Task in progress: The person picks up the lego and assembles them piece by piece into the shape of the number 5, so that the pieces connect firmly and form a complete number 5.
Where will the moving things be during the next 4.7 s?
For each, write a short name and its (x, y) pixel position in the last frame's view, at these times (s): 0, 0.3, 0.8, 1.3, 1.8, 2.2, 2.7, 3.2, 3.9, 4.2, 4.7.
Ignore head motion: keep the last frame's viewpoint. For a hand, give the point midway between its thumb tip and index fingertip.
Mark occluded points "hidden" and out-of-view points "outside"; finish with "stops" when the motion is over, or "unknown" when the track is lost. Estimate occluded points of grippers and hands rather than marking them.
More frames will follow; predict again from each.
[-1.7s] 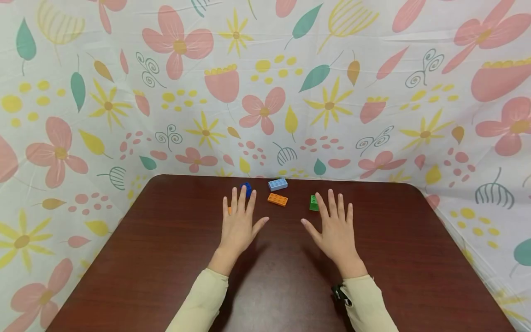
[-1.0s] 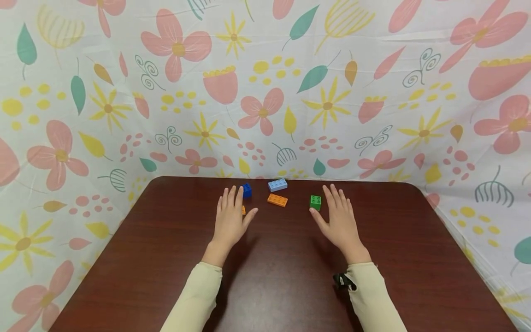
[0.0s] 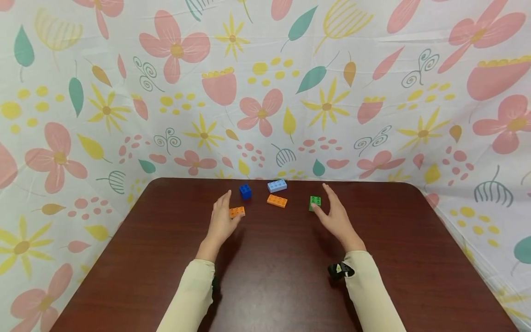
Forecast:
orange flat lego brick: (236, 212) (236, 212) (236, 212) (236, 212) (236, 212) (236, 213) (238, 213) (239, 213) (245, 214) (250, 213) (259, 216)
left hand: (245, 202) (243, 202) (239, 204) (235, 208) (236, 211) (239, 212) (243, 215) (243, 216) (250, 215) (256, 215) (264, 216)
right hand: (326, 194) (327, 195) (329, 196) (328, 197) (327, 199) (326, 201) (326, 202) stops

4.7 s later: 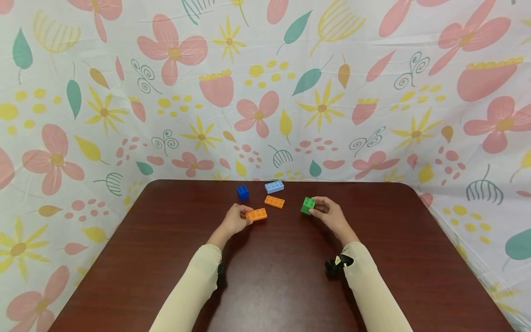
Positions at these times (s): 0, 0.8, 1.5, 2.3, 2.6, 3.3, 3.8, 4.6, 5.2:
orange flat lego brick: (256, 215) (269, 221) (280, 228) (285, 233) stops
green square lego brick: (308, 206) (306, 209) (302, 213) (297, 217) (297, 219) (296, 222) (295, 228) stops
left hand: (261, 216) (275, 223) (284, 229) (290, 234) stops
right hand: (320, 204) (318, 208) (313, 211) (308, 216) (308, 218) (306, 221) (305, 227) stops

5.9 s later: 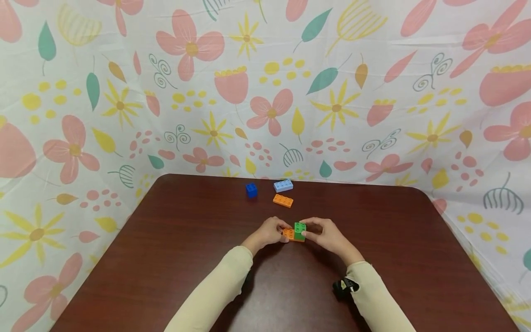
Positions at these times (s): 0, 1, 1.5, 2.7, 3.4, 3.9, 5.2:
left hand: (299, 235) (299, 236) (299, 236) (293, 220) (287, 203) (288, 199) (293, 203)

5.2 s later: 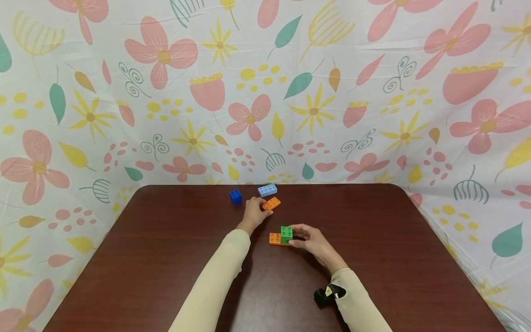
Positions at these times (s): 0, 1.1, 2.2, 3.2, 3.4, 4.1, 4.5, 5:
orange flat lego brick: (271, 204) (269, 204) (270, 204) (271, 209) (271, 212) stops

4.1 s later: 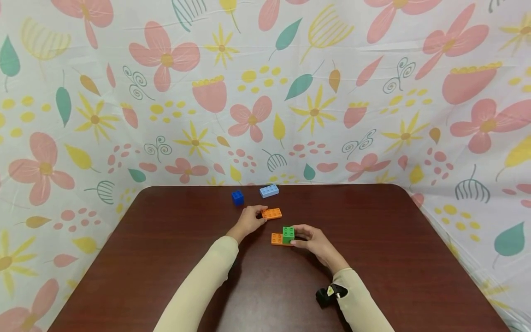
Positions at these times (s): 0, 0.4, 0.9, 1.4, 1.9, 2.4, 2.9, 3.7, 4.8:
left hand: (276, 213) (276, 213) (277, 212) (277, 203) (277, 194) (273, 191) (277, 189) (279, 194) (278, 197)

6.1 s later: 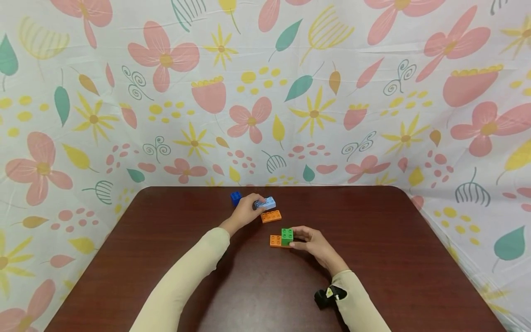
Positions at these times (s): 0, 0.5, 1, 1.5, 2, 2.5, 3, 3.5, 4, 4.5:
light blue lego brick: (265, 204) (263, 208) (261, 211) (265, 214) (271, 220) (275, 228) (279, 230) stops
left hand: (275, 206) (272, 210) (271, 213) (275, 216) (283, 221) (287, 231) (290, 234) (293, 234) stops

